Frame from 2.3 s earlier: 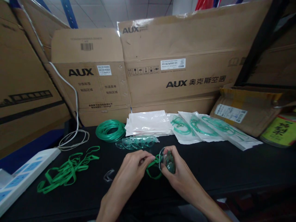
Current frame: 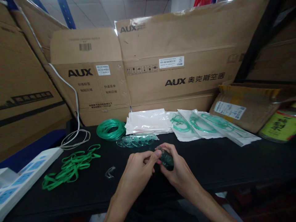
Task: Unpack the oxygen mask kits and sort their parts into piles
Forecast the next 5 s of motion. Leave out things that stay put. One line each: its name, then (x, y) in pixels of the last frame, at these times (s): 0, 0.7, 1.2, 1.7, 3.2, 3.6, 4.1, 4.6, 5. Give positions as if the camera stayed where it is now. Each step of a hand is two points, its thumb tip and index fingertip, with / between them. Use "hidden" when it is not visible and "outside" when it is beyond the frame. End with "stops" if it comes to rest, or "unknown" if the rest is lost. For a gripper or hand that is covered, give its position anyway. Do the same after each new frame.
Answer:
clear green oxygen mask: (165, 158) (161, 152) (160, 153) (159, 152) (162, 163) (161, 166) (155, 159) (156, 163) (154, 163)
metal nose clip: (159, 152) (156, 152) (154, 156) (154, 153) (157, 157) (155, 158) (150, 154) (149, 155) (125, 156)
left hand: (159, 150)/(160, 164) (155, 150)/(158, 159) (155, 154)/(161, 152) (156, 153)/(161, 149) (159, 165)/(162, 152) (158, 165)/(160, 155) (153, 160)/(155, 151) (152, 160)/(154, 152) (128, 159)/(126, 155)
right hand: (161, 162)/(159, 148) (160, 152)/(158, 148) (158, 157)/(158, 145) (159, 156)/(159, 148) (159, 155)/(154, 158) (158, 155)/(159, 169) (155, 161)/(152, 158) (155, 165)/(151, 164) (154, 164)/(153, 165)

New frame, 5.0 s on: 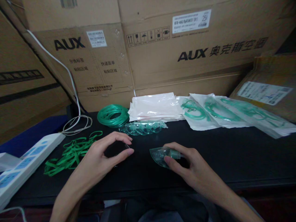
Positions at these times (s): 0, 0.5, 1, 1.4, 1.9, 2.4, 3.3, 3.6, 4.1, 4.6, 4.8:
clear green oxygen mask: (164, 156) (163, 156) (177, 126) (169, 120) (162, 125) (163, 126) (166, 125) stops
metal nose clip: (128, 147) (114, 161) hidden hidden hidden hidden hidden hidden hidden hidden hidden
white and clear plastic pouch: (261, 117) (261, 117) (261, 117) (261, 117) (261, 117) (261, 117) (242, 111) (237, 110) (274, 74) (186, 77) (159, 78)
coiled green tubing: (243, 109) (243, 109) (243, 109) (243, 109) (243, 109) (243, 109) (236, 108) (234, 107) (215, 97) (172, 75) (154, 79)
left hand: (131, 150)/(129, 145) (121, 165)/(122, 152) (146, 132)/(148, 127) (154, 126)/(156, 120) (153, 127)/(155, 121) (153, 127)/(155, 121) (151, 120)/(152, 117) (148, 117)/(150, 118) (154, 111)/(156, 113) (174, 79)/(183, 86) (160, 91)/(159, 91)
right hand: (164, 156)/(161, 157) (164, 157)/(160, 156) (174, 130)/(172, 121) (169, 124)/(166, 116) (165, 127)/(158, 120) (166, 126)/(157, 120) unknown

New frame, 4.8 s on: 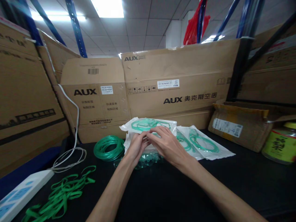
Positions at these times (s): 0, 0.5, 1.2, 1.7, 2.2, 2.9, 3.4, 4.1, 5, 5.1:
white and clear plastic pouch: (149, 126) (141, 124) (144, 128) (147, 131) (151, 136) (137, 124) (142, 134) (149, 136) stops
coiled green tubing: (146, 125) (139, 123) (141, 128) (146, 129) (151, 136) (178, 118) (198, 112) (187, 111) (182, 120) (179, 125)
clear green oxygen mask: hidden (146, 121) (151, 126) (156, 129) (158, 132) (188, 115) (212, 112) (201, 107) (188, 105) (185, 111)
green elastic strap: hidden (149, 122) (152, 129) (154, 134) (157, 135) (183, 117) (205, 114) (193, 112) (185, 113) (184, 118)
left hand: (151, 131)/(150, 130) (144, 132)/(142, 130) (147, 140)/(146, 132) (150, 143)/(149, 136) (137, 130)/(141, 133) (131, 132)/(133, 132) (140, 137)/(143, 143) (142, 135)/(144, 132) (155, 123)/(153, 123) (146, 120)/(146, 121)
right hand: (151, 139)/(146, 137) (166, 128)/(165, 132) (160, 132)/(158, 132) (157, 138)/(157, 137) (157, 141)/(159, 142) (188, 120)/(193, 121) (206, 114)/(211, 119) (197, 115)/(199, 117) (196, 123)/(194, 125) (196, 130)/(192, 132)

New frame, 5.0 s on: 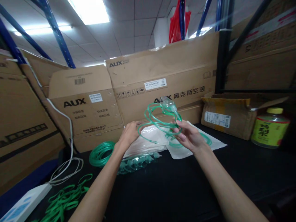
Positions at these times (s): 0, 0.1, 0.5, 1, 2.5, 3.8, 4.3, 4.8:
coiled green tubing: (160, 121) (156, 127) (156, 187) (161, 197) (166, 210) (163, 209) (164, 209) (160, 205)
clear green oxygen mask: (168, 105) (165, 111) (156, 160) (155, 184) (146, 174) (146, 185) (146, 187) (117, 190)
green elastic strap: (166, 113) (165, 119) (162, 173) (159, 192) (149, 184) (156, 175) (156, 171) (129, 191)
left hand: (145, 125)/(144, 125) (134, 124)/(135, 124) (126, 197)/(133, 195) (143, 199)/(138, 177) (152, 199)/(152, 189) (149, 191)/(154, 188) (146, 193)/(154, 185) (129, 185)/(129, 181)
right hand: (176, 122)/(176, 124) (175, 129)/(174, 131) (173, 186)/(176, 184) (168, 202)/(172, 197) (154, 179)/(156, 184) (156, 182)/(157, 193) (157, 183)/(158, 195) (154, 184)/(156, 191)

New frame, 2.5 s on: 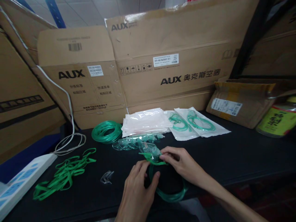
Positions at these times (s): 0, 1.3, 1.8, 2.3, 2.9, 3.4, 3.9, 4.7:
coiled green tubing: (169, 182) (167, 181) (167, 181) (164, 178) (166, 175) (168, 187) (192, 170) (184, 168)
clear green oxygen mask: (151, 151) (149, 160) (150, 162) (121, 163) (129, 166) (135, 167) (138, 168) (130, 179)
green elastic strap: (153, 160) (160, 153) (159, 150) (133, 164) (142, 158) (150, 154) (152, 153) (157, 153)
left hand: (155, 172)/(154, 164) (154, 166)/(159, 163) (150, 167)/(158, 161) (135, 159)/(134, 156) (135, 162)/(134, 155) (141, 166)/(142, 159) (143, 166)/(142, 154) (157, 172)/(164, 172)
right hand: (159, 156)/(159, 160) (160, 159)/(161, 168) (161, 160)/(161, 169) (158, 160)/(160, 166) (170, 159)/(171, 150) (176, 166)/(165, 154) (188, 146)/(181, 144) (177, 147)/(172, 145)

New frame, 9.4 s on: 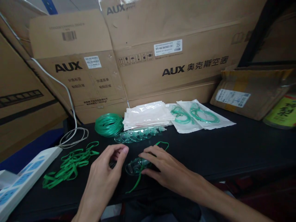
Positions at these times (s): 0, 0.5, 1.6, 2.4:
clear green oxygen mask: (137, 166) (160, 145) (162, 143) (168, 155)
green elastic strap: (149, 158) (157, 147) (156, 148) (157, 157)
left hand: (128, 151)/(126, 150) (154, 145)/(156, 143) (159, 151)/(160, 146) (149, 150)/(151, 155)
right hand: (143, 174)/(136, 159) (162, 144)/(160, 141) (164, 142)/(161, 138) (161, 159)/(164, 149)

